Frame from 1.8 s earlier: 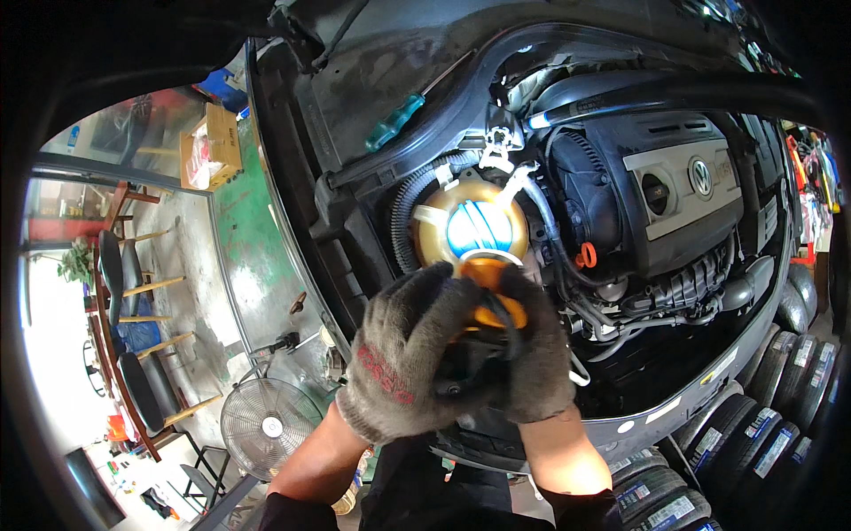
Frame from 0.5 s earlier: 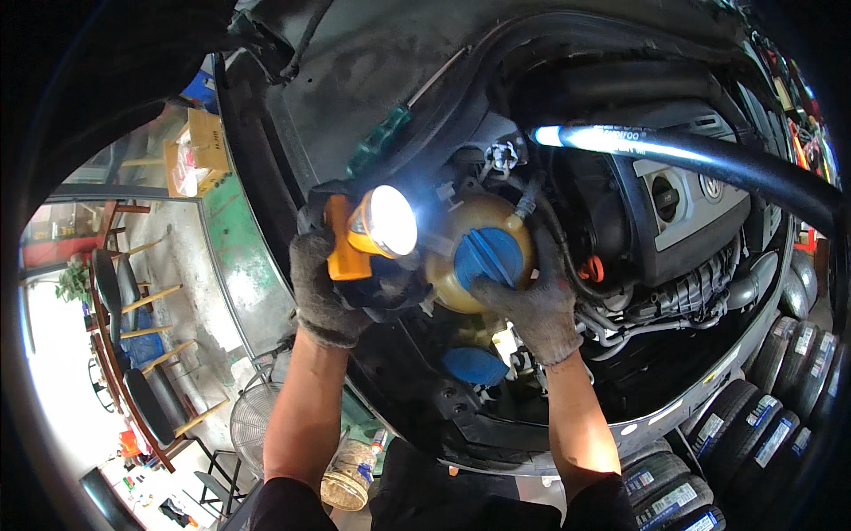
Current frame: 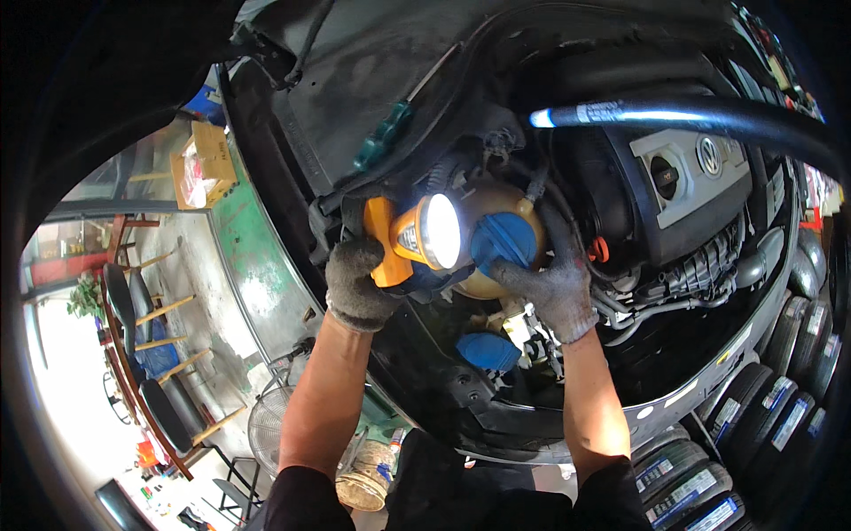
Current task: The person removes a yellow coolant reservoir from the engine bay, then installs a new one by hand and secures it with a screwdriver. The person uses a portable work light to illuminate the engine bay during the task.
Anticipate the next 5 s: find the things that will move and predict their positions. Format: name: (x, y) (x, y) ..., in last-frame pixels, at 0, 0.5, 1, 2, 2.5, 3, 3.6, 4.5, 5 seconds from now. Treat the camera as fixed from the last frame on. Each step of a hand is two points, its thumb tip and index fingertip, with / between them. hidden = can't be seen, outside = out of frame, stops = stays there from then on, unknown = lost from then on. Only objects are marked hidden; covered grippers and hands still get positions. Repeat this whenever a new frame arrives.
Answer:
orange portable work light: (410, 236) (453, 271) (421, 255) (372, 343) (392, 334) (397, 370) (529, 388) (531, 359) (516, 369)
yellow coolant reservoir with blue cap: (495, 240) (499, 234) (478, 230) (496, 234) (509, 237) (478, 228) (541, 282) (501, 233) (475, 221)
left hand: (365, 247)/(383, 198) (429, 291)/(420, 205) (443, 288)/(408, 229) (402, 364)/(343, 317) (419, 365)/(366, 312) (426, 392)/(374, 346) (506, 432)/(518, 378) (473, 265)/(478, 180) (454, 254)/(457, 169)
right hand: (488, 270)/(532, 203) (475, 272)/(519, 209) (454, 263)/(534, 209) (502, 229)/(548, 189) (506, 253)/(543, 205) (486, 227)/(498, 187) (515, 415)/(497, 384) (553, 376)/(513, 370) (536, 393)/(501, 376)

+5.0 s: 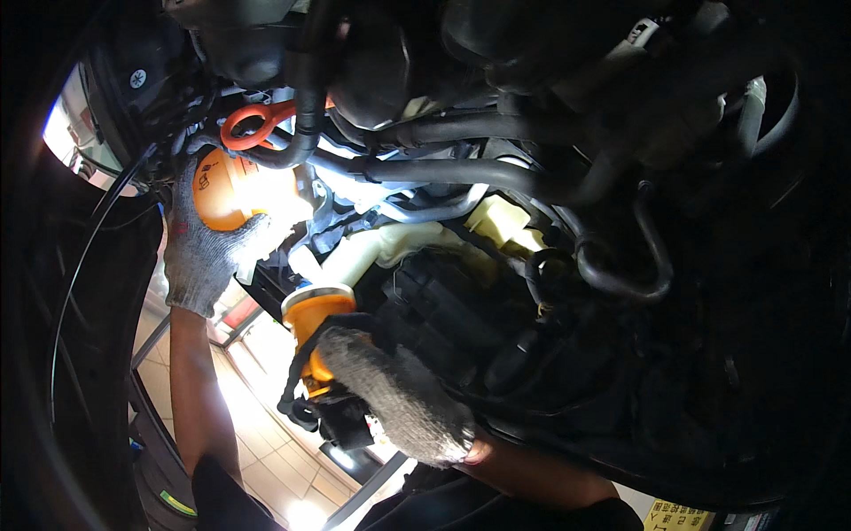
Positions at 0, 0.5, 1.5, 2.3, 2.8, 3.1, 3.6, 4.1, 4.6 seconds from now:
orange portable work light: (319, 335) (391, 338) (291, 321) (228, 236) (235, 228) (329, 302) (351, 348) (379, 322) (351, 291)
yellow coolant reservoir with blue cap: (242, 190) (250, 174) (255, 191) stops
black corrugated hose: (229, 237) (229, 237) (229, 237) (221, 176) (207, 204) (233, 213) (231, 218) (227, 227) (238, 217)
left hand: (262, 220)/(210, 170) (292, 213)/(219, 150) (240, 350)/(205, 325) (274, 241)/(275, 222) (264, 250)/(254, 233) (261, 240)/(249, 229) (301, 267)/(308, 258) (340, 286)/(335, 259) (352, 265)/(347, 234)
right hand: (336, 372)/(326, 337) (433, 340)/(387, 339) (279, 335)/(299, 314) (259, 260)/(233, 245) (234, 261)/(231, 188) (315, 316)/(337, 273) (345, 366)/(358, 342) (379, 356)/(383, 317) (339, 317)/(357, 277)

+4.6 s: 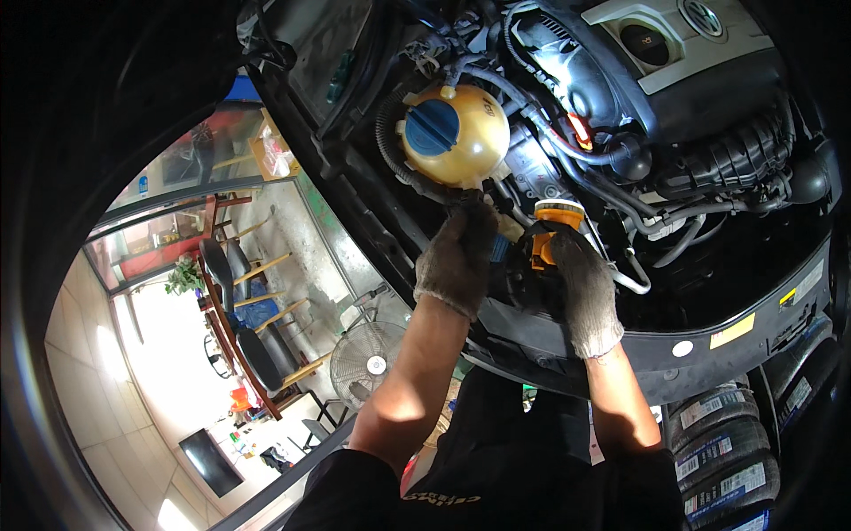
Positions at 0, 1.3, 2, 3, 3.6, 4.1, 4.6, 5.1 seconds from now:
orange portable work light: (555, 232) (509, 155) (415, 285) (434, 202) (467, 186) (405, 285) (312, 148) (322, 91)
teal-handled screwdriver: (344, 66) (344, 66) (344, 66) (344, 66) (344, 66) (344, 66) (344, 66) (376, 55)
left hand: (485, 227)/(480, 206) (459, 221)/(446, 207) (428, 311)/(377, 253) (433, 253)/(392, 185) (469, 229)/(424, 166) (407, 319)/(361, 265) (314, 183)/(287, 167) (308, 108)/(297, 89)
right hand: (553, 242)/(542, 228) (509, 162)/(502, 147) (446, 333)/(424, 315) (501, 116)/(497, 99) (491, 108)/(497, 97) (507, 111)/(512, 111) (440, 306)/(428, 265) (380, 44)/(364, 32)

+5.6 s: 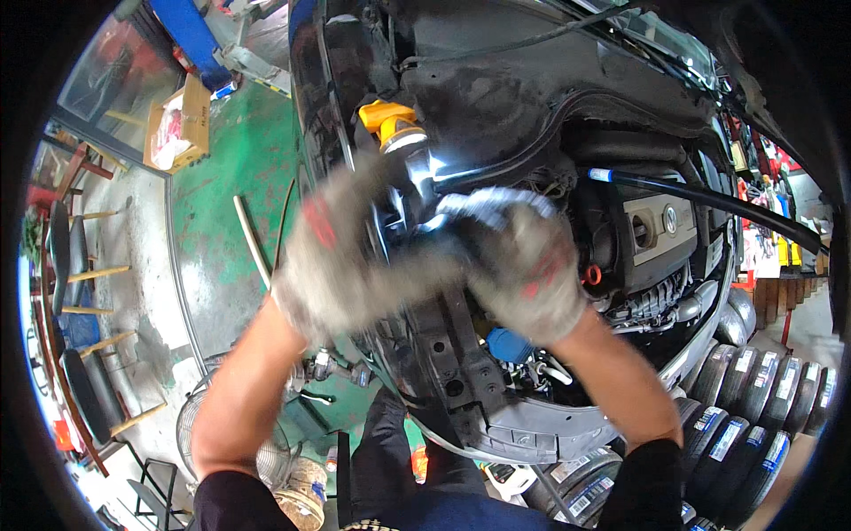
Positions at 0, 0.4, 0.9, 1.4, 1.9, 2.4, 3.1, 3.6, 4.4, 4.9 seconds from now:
teal-handled screwdriver: (425, 236) (358, 297) (340, 363) (418, 358) (424, 368) (444, 371) (480, 348) (529, 335) (515, 351) (526, 342)
black corrugated hose: (478, 233) (478, 233) (478, 233) (478, 233) (478, 233) (478, 233) (478, 233) (487, 244) (497, 258) (499, 253)
left hand: (437, 232)/(418, 148) (318, 312)/(323, 293) (326, 393)/(313, 365) (394, 394)/(385, 360) (398, 402)/(392, 369) (426, 400)/(432, 348) (493, 375)/(473, 334) (536, 348)/(531, 335) (525, 357)/(522, 343) (534, 345)/(529, 331)
right hand: (466, 255)/(465, 219) (542, 109)/(565, 98) (555, 100)/(561, 98) (526, 295)/(529, 277) (525, 307)/(522, 291) (516, 298)/(507, 289) (488, 221)/(484, 198) (474, 225)/(469, 208) (479, 211)/(479, 199) (478, 206)/(479, 199)

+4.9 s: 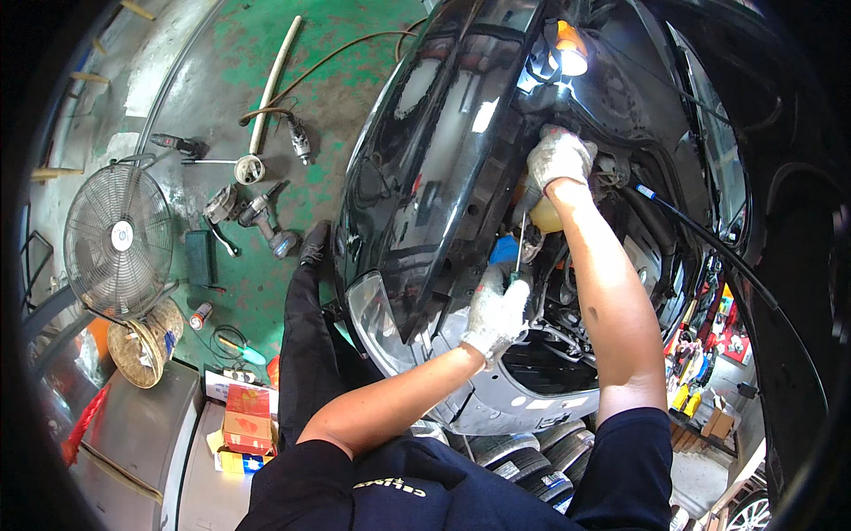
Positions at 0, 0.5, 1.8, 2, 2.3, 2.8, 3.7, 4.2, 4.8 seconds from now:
teal-handled screwdriver: (516, 273) (507, 264) (498, 272) (500, 274) (523, 246) (540, 224) (524, 223) (525, 225) (524, 232)
black corrugated hose: (531, 194) (538, 177) (536, 169) (537, 168) (536, 175) hidden hidden hidden hidden
left hand: (522, 280)/(516, 270) (512, 271)/(507, 261) (509, 278)/(504, 271) (510, 281)/(508, 275) (539, 251)/(548, 250) (562, 213)/(578, 210) (555, 226)/(569, 228) (542, 231)/(559, 228) (571, 258)/(568, 250)
right hand: (539, 150)/(541, 148) (549, 134)/(552, 131) (549, 124)/(555, 123) (548, 126)/(554, 125) (544, 136)/(547, 130) (540, 151)/(544, 149) (531, 161)/(534, 162) stops

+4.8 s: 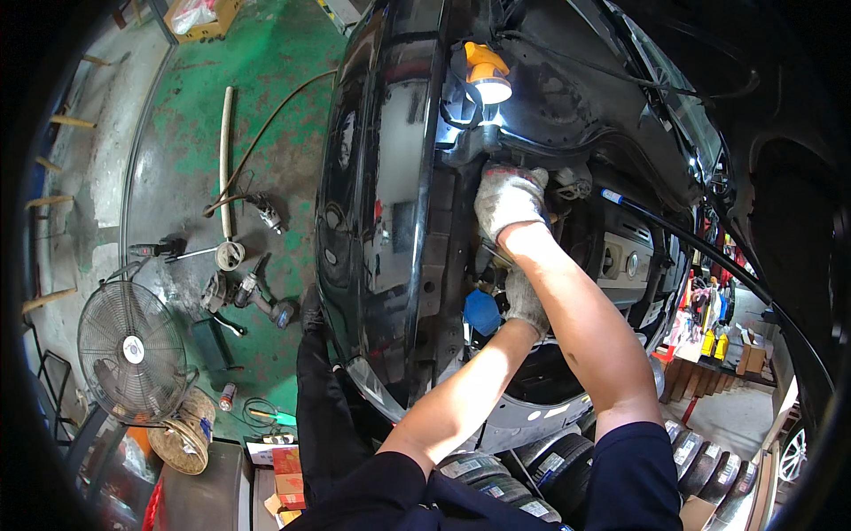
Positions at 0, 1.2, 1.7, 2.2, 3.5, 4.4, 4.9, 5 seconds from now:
teal-handled screwdriver: (500, 256) (487, 258) (486, 256) (486, 255) (491, 262) (514, 298) stops
left hand: (553, 272)/(549, 261) (555, 276)/(538, 267) (553, 264)/(542, 265) (541, 255)/(546, 261) (502, 245)/(535, 253) (500, 333)/(518, 311) (496, 332)/(511, 313) (503, 327)/(513, 309)
right hand: (487, 195)/(491, 190) (479, 192)/(481, 187) (479, 194)/(482, 192) (479, 192)/(483, 190) (532, 214)/(531, 199) (548, 255)/(526, 250) (542, 263)/(523, 257) (538, 263)/(520, 257)

